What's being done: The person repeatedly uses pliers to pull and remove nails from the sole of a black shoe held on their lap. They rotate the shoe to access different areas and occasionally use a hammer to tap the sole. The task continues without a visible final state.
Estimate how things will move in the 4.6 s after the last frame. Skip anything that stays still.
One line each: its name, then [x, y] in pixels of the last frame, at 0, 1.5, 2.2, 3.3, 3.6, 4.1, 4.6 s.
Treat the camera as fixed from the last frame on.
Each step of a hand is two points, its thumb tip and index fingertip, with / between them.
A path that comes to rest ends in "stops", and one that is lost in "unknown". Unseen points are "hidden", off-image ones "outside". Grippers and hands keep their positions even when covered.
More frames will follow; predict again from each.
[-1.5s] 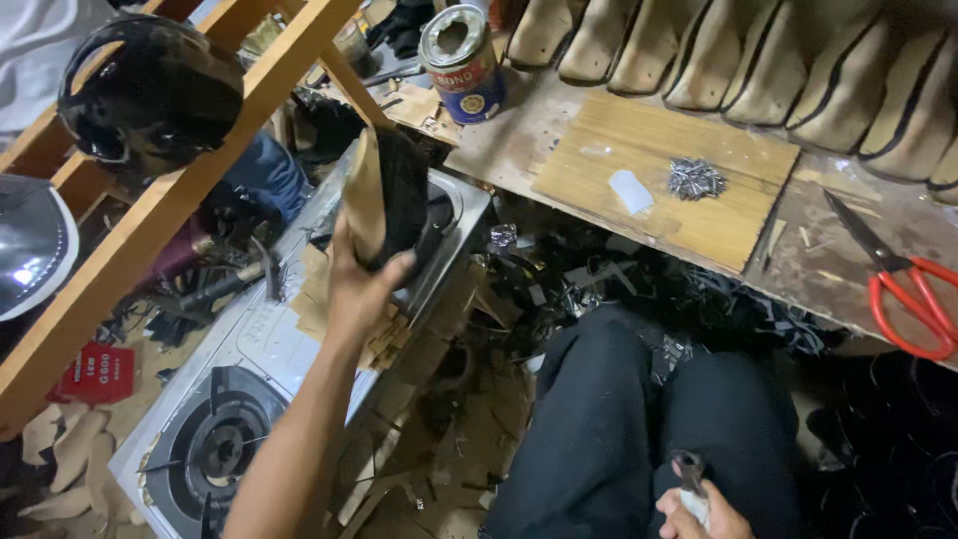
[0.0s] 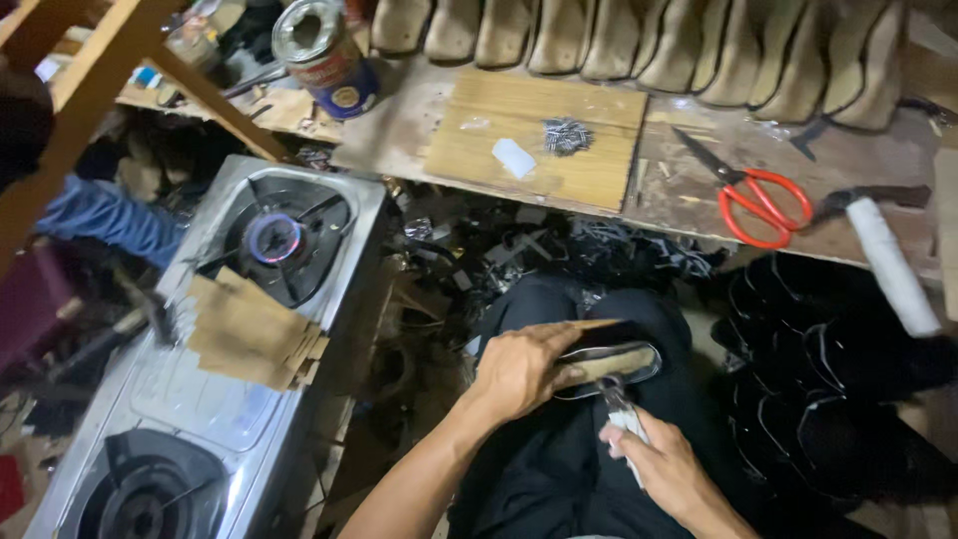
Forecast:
pliers with white-wrapped handles: [624, 419] [618, 402] [656, 407] [635, 409] [574, 430] [595, 420] [588, 418]
left hand: [579, 375]/[576, 330] [597, 368]/[597, 333] [599, 371]/[602, 335] [549, 350]/[557, 330] [540, 383]/[544, 352] [545, 382]/[552, 354] [565, 380]/[572, 349]
right hand: [617, 434]/[608, 431] [623, 423]/[621, 400] [652, 420]/[652, 378] [626, 417]/[622, 425] [586, 441]/[565, 430] [592, 433]/[587, 402] [593, 429]/[589, 406]

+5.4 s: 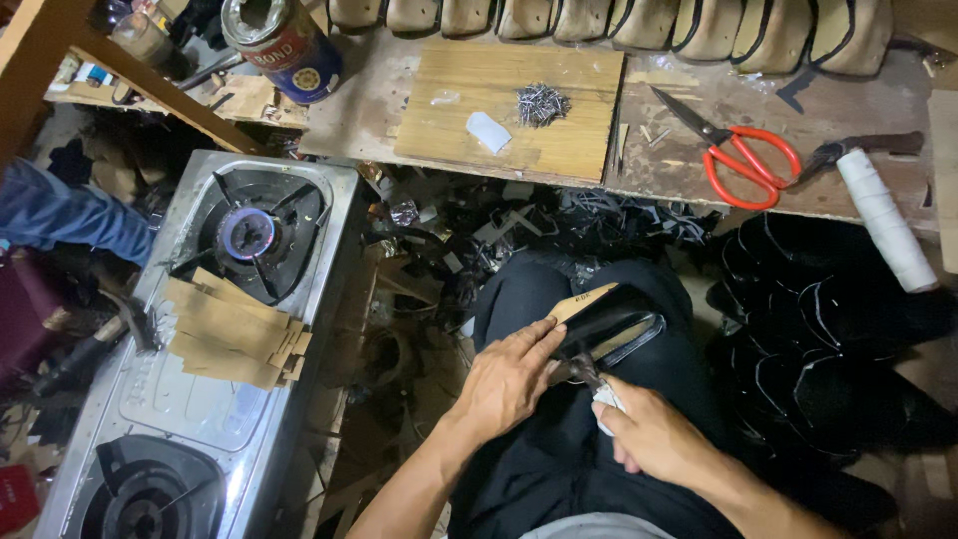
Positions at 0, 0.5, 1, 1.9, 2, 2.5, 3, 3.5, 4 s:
black shoe on a wooden last: [591, 332] [588, 331] [584, 334] [580, 330] [582, 331] [593, 342] [583, 314] [588, 315] [597, 311]
pliers with white-wrapped handles: [602, 395] [637, 380] [599, 379] [566, 389] [568, 406] [577, 437] [623, 393] [595, 381] [588, 371]
left hand: [554, 368]/[556, 328] [558, 352]/[557, 324] [539, 373]/[553, 319] [532, 379]/[554, 313] [532, 382]/[554, 314] [630, 329]/[637, 273] [541, 352]/[538, 311] [543, 365]/[558, 322] [568, 339]/[574, 299]
right hand: [601, 409]/[593, 402] [614, 381]/[620, 381] [598, 390]/[606, 388] [561, 397]/[577, 394] [561, 401]/[574, 393] [578, 442]/[591, 447] [615, 405]/[608, 403] [596, 397]/[596, 354] [594, 393]/[597, 355]

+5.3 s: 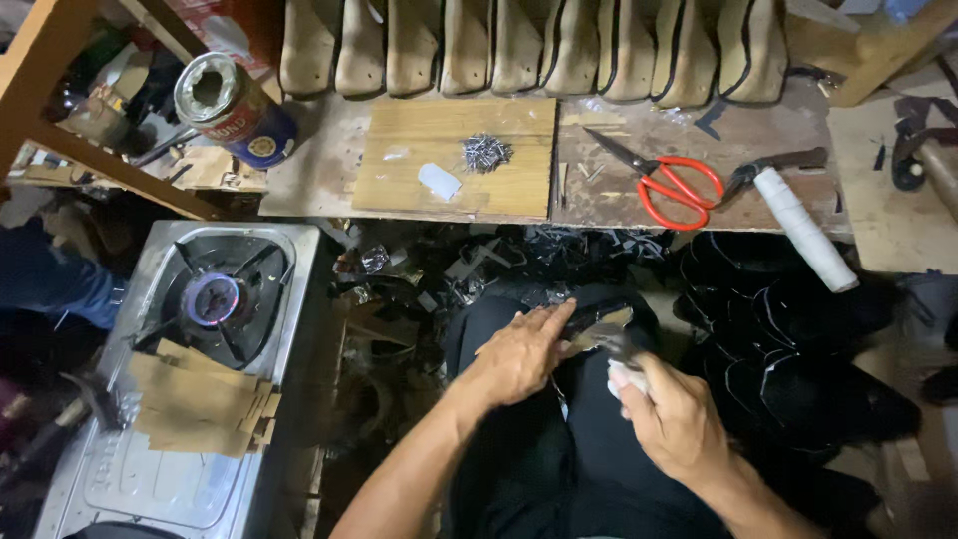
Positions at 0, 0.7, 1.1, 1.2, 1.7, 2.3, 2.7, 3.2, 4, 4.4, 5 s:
black shoe on a wooden last: [576, 331] [558, 328] [560, 329] [558, 329] [557, 325] [564, 334] [523, 350] [626, 445] [160, 298] [250, 286] [569, 423]
pliers with white-wrapped handles: [626, 373] [601, 347] [600, 388] [560, 379] [630, 347] [659, 348] [676, 318] [545, 137] [610, 318] [606, 311] [594, 373]
left hand: [562, 348]/[566, 300] [508, 359]/[501, 325] [498, 361]/[502, 328] [496, 360]/[502, 329] [495, 355]/[502, 326] [526, 394]/[516, 326] [481, 412]/[469, 343] [589, 491]/[580, 399] [210, 348]/[118, 288] [291, 349]/[209, 298] [556, 401]/[528, 322]
right hand: [616, 377]/[618, 364] [596, 352]/[610, 363] [578, 390]/[582, 375] [557, 386]/[568, 379] [601, 348]/[606, 355] [668, 359]/[654, 335] [676, 335]/[654, 300] [568, 146]/[558, 138] [610, 323]/[608, 300] [587, 330]/[589, 297] [574, 392]/[587, 361]

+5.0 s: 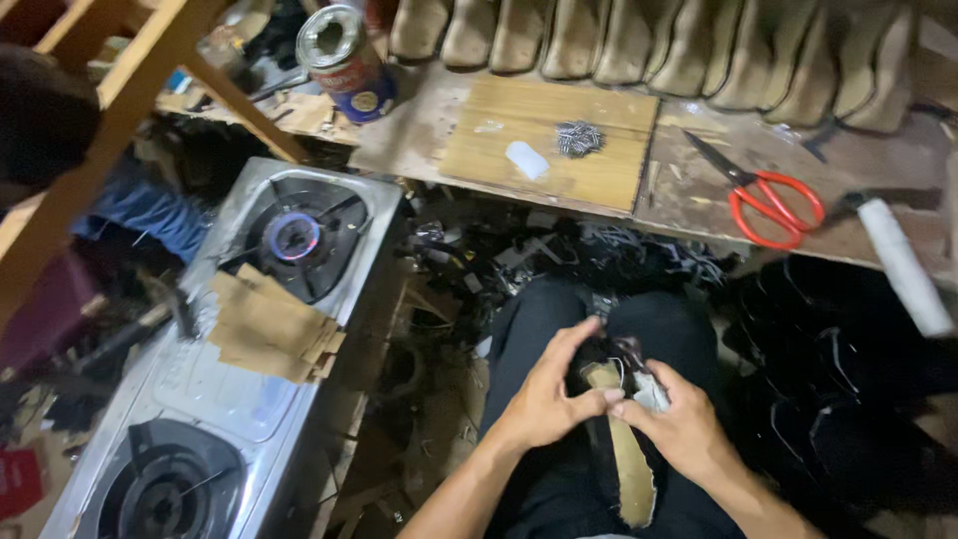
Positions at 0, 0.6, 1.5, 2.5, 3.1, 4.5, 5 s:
black shoe on a wooden last: [617, 430] [651, 467] [637, 471] [644, 457] [649, 460] stops
pliers with white-wrapped handles: [647, 386] [703, 443] [669, 442] [679, 425] [688, 441] [690, 405] [699, 439]
left hand: [612, 404]/[594, 321] [640, 368]/[660, 379] [614, 365]/[635, 386] [646, 424]/[658, 358] [654, 414]/[655, 353] [650, 397]/[666, 370] [663, 423]/[657, 349]
right hand: [624, 400]/[641, 373] [696, 462]/[686, 447] [667, 454]/[674, 453] [694, 458]/[680, 393] [697, 460]/[685, 412] [662, 418]/[678, 384] [703, 456]/[695, 406]

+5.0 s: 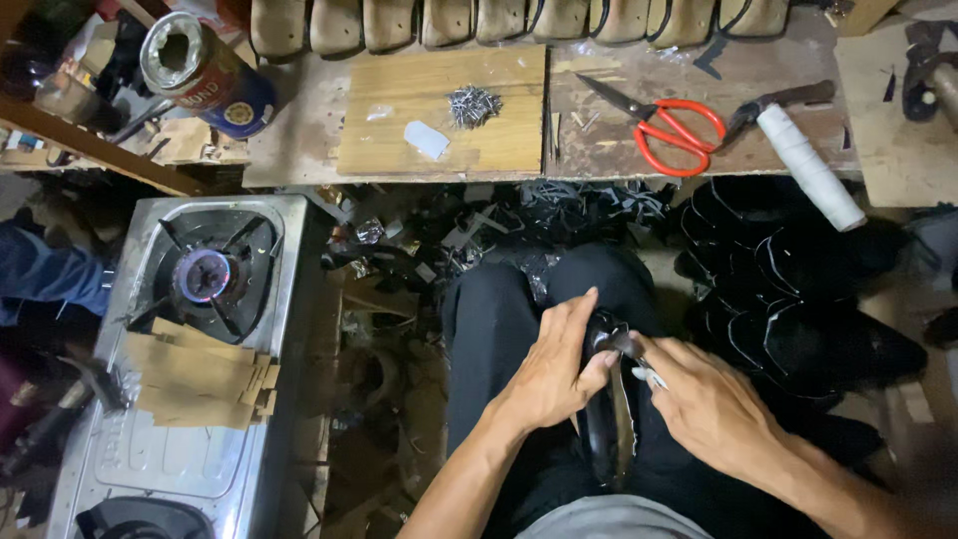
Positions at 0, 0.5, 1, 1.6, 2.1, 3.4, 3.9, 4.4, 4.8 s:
black shoe on a wooden last: [606, 404] [600, 403] [598, 408] [608, 416] [604, 422] [591, 410] [597, 408] [588, 405] [507, 318]
pliers with white-wrapped handles: [645, 370] [626, 374] [619, 382] [648, 396] [634, 407] [682, 436] [619, 366] [637, 434] [560, 353]
left hand: [608, 363]/[590, 292] [586, 345]/[586, 299] [581, 351]/[589, 310] [592, 369]/[597, 321] [588, 381]/[606, 327] [558, 349]/[578, 324] [550, 310]/[575, 319] [538, 313]/[567, 322] [476, 314]/[484, 290]
right hand: [652, 385]/[637, 339] [632, 385]/[620, 337] [630, 401]/[621, 335] [655, 412]/[635, 374] [640, 427]/[632, 372] [638, 418]/[641, 386] [618, 389]/[629, 384] [604, 403]/[616, 388] [555, 363]/[558, 366]

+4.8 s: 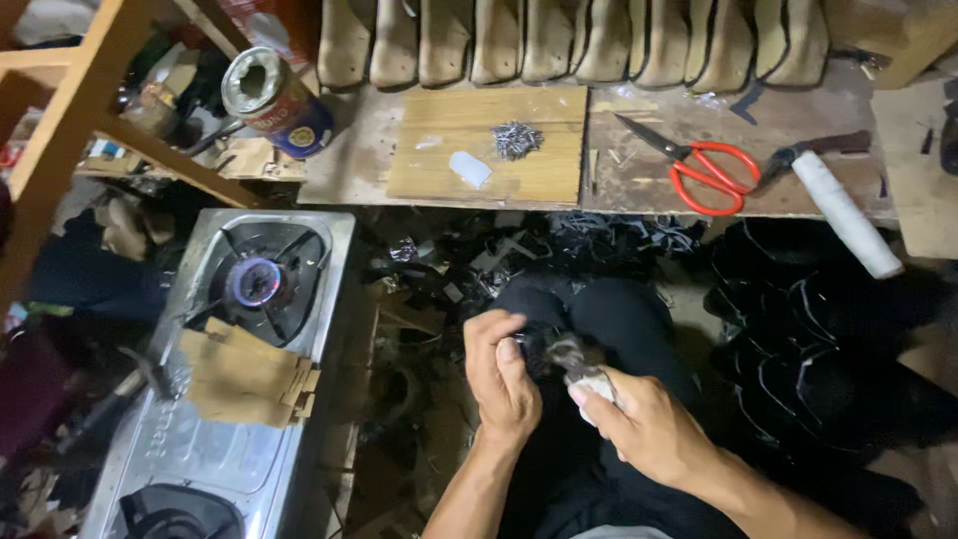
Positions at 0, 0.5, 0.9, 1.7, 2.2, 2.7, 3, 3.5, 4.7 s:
black shoe on a wooden last: [542, 347] [532, 349] [538, 350] [545, 359] [582, 325] [588, 320] stops
pliers with white-wrapped handles: [590, 385] [573, 386] [555, 402] [553, 413] [649, 488] stops
hammer with white-wrapped handle: [838, 202] [838, 202] [838, 202] [838, 202] [838, 202] [827, 186] [800, 214] [592, 364] [555, 364]
left hand: [512, 341]/[521, 318] [521, 373]/[514, 341] [515, 374]/[512, 341] [505, 385]/[508, 357] [536, 362]/[517, 306] [543, 360]/[533, 312] [548, 360]/[541, 316] [548, 364]/[518, 312] [540, 361]/[522, 313]
right hand: [584, 395]/[586, 398] [586, 402]/[566, 352] [561, 410]/[550, 360] [572, 439]/[558, 387] [688, 401]/[679, 361] [810, 208]/[833, 179] [780, 215]/[804, 176] [598, 396]/[597, 376] [562, 390]/[557, 349]

